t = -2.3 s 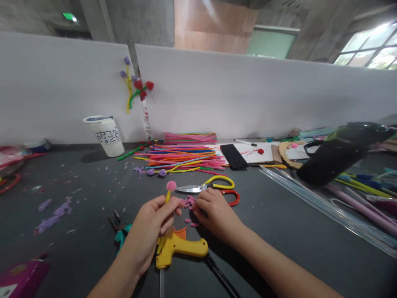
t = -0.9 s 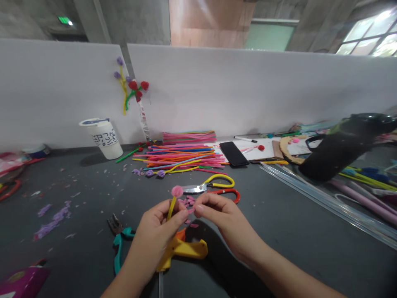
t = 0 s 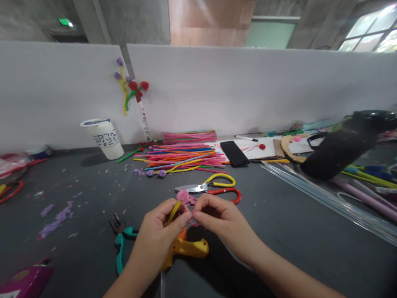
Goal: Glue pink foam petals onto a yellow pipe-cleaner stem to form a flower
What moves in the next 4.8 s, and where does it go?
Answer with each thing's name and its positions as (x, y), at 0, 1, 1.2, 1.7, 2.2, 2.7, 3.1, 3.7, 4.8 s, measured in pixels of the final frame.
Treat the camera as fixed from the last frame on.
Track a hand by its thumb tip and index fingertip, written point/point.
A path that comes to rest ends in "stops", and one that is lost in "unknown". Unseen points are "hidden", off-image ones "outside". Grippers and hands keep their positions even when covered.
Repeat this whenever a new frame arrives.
yellow pipe-cleaner stem with pink bud: (177, 206) (178, 209) (177, 210) (179, 209) (179, 210) (178, 215) (176, 212) (176, 208) (159, 194)
small pink petal: (192, 214) (194, 215) (193, 218) (195, 220) (197, 226) (199, 222) (197, 221) (194, 221) (185, 222)
left hand: (191, 211)/(186, 221) (191, 214)/(190, 221) (192, 215)/(189, 224) (196, 217)/(189, 227) (197, 222)/(190, 230) (192, 220)/(189, 232) (194, 221)/(191, 227) (196, 220)/(186, 228) (172, 195)/(177, 207)
right hand: (192, 214)/(196, 218) (194, 214)/(197, 218) (193, 215)/(198, 219) (194, 223)/(199, 223) (195, 224)/(197, 227) (199, 220)/(200, 220) (197, 217)/(200, 219) (194, 223)/(200, 225) (190, 211)/(187, 215)

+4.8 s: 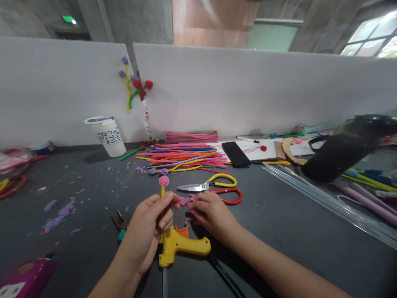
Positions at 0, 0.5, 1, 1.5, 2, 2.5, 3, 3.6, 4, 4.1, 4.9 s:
yellow pipe-cleaner stem with pink bud: (163, 191) (165, 193) (177, 198) (178, 200) (184, 203) (169, 197) (178, 200) (183, 207) stops
small pink petal: hidden hidden (193, 211) (193, 211) (195, 210) (195, 210) (195, 210) (197, 216) stops
left hand: (177, 193)/(181, 204) (179, 194)/(183, 205) (194, 211)/(189, 211) (192, 204)/(188, 215) (198, 206)/(195, 217) (190, 204)/(185, 206) (195, 207)/(190, 215) (193, 210)/(193, 224) (197, 214)/(192, 226) stops
right hand: (192, 209)/(189, 213) (197, 205)/(197, 212) (193, 209)/(196, 217) (198, 210)/(199, 218) (197, 213)/(196, 222) (202, 206)/(205, 215) (196, 211)/(197, 212) (196, 215)/(201, 219) (197, 221)/(201, 222) stops

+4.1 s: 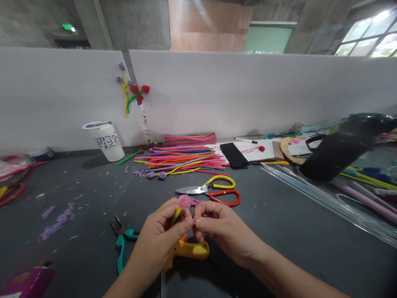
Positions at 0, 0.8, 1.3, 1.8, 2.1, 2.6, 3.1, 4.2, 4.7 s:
yellow pipe-cleaner stem with pink bud: (179, 211) (179, 210) (177, 212) (169, 201) (170, 202) (175, 205) (176, 206) (184, 214) (176, 208)
small pink petal: (194, 222) (194, 222) (194, 222) (203, 230) hidden hidden hidden hidden hidden
small pink petal: hidden hidden hidden hidden hidden (190, 215) (190, 215) (195, 224) (192, 220)
left hand: (194, 217)/(189, 229) (194, 217)/(189, 228) (191, 214)/(186, 226) (181, 201)/(182, 212) (182, 204)/(183, 214) (192, 213)/(187, 216) (194, 211)/(191, 221) (197, 222)/(190, 229) (193, 215)/(188, 225)
right hand: (194, 223)/(197, 225) (194, 223)/(198, 225) (197, 221)/(199, 223) (204, 218)/(205, 225) (194, 211)/(194, 206) (192, 214)/(192, 223) (193, 217)/(192, 219) (195, 224)/(199, 228) (193, 218)/(198, 221)

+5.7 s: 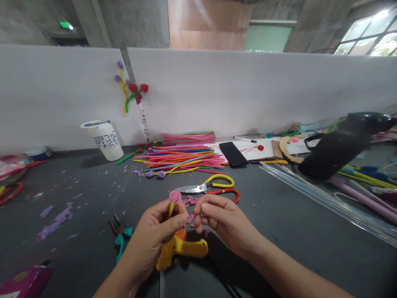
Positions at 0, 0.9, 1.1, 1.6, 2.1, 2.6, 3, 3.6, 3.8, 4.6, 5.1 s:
yellow pipe-cleaner stem with pink bud: (172, 207) (164, 198) (165, 198) (168, 200) (176, 203) (176, 206) (176, 206) (178, 208) (182, 211) (181, 207) (176, 204)
small pink petal: (191, 218) (197, 223) stops
small pink petal: hidden hidden hidden (202, 202) (192, 216) (192, 216) (192, 219) (192, 222) (194, 226) (193, 221) (191, 215)
left hand: (190, 214)/(186, 221) (177, 196)/(181, 207) (175, 195)/(181, 208) (180, 201)/(183, 207) (194, 215)/(189, 217) (192, 216)/(189, 223) (194, 218)/(188, 224) (194, 220)/(187, 226) (196, 222)/(187, 229) (198, 216)/(191, 223) (192, 209)/(185, 219)
right hand: (198, 210)/(196, 217) (203, 211)/(200, 216) (204, 200)/(204, 200) (197, 201)/(196, 193) (196, 214)/(192, 210) (193, 215)/(194, 219) (192, 220)/(195, 221) (192, 221)/(197, 225) (193, 223)/(197, 227) (193, 220)/(196, 222) (194, 213)/(195, 216)

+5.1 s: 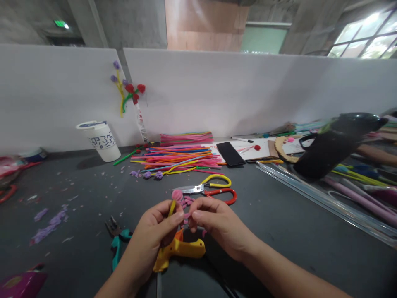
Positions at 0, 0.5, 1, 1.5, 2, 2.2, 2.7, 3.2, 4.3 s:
yellow pipe-cleaner stem with pink bud: (173, 204) (162, 199) (161, 200) (166, 200) (174, 207) (170, 203) (172, 206) (179, 211) (174, 206)
small pink petal: (187, 215) (197, 209) hidden hidden hidden hidden hidden hidden hidden
small pink petal: hidden hidden hidden (191, 207) (189, 216) (187, 214) (188, 217) (190, 222) (189, 219)
left hand: (189, 210)/(182, 220) (178, 201)/(176, 215) (176, 201)/(175, 214) (183, 206)/(180, 210) (191, 216)/(186, 222) (187, 213)/(181, 219) (189, 217)/(184, 223) (192, 221)/(184, 228) (189, 211)/(183, 220)
right hand: (191, 214)/(192, 216) (199, 211)/(201, 214) (191, 209)/(190, 204) (194, 204)/(187, 205) (192, 217)/(188, 212) (195, 211)/(190, 209) (190, 218)/(192, 221) (189, 220)/(195, 226) (191, 214)/(194, 219)

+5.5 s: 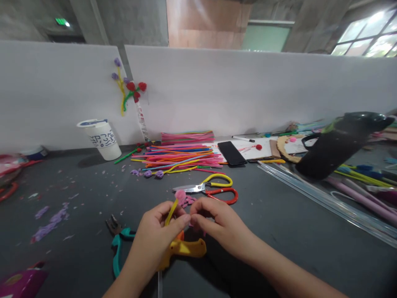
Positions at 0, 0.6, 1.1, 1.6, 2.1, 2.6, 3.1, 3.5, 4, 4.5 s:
yellow pipe-cleaner stem with pink bud: (174, 206) (174, 204) (177, 208) (182, 211) (183, 211) (178, 209) (178, 208) (165, 195) (156, 192) (160, 201)
yellow hot glue gun: (176, 248) (176, 248) (176, 248) (176, 248) (176, 248) (176, 248) (176, 248) (176, 248) (163, 242) (204, 204)
small pink petal: (190, 217) (189, 217) (191, 216) (192, 223) (193, 224) (194, 221) (193, 217) (199, 220) (199, 220) hidden
left hand: (189, 214)/(185, 219) (190, 210)/(185, 218) (191, 215)/(187, 222) (193, 221)/(192, 225) (195, 218)/(188, 227) (194, 215)/(188, 224) (185, 211)/(184, 217) (169, 195)/(173, 199) (159, 190)/(167, 192) (169, 199)/(165, 203)
right hand: (191, 216)/(192, 223) (190, 217)/(192, 222) (193, 218)/(194, 223) (191, 223)/(197, 225) (192, 223)/(194, 225) (197, 205)/(199, 222) (197, 212)/(199, 218) (197, 207)/(193, 210) (178, 250)/(169, 247) (201, 224)/(189, 209)

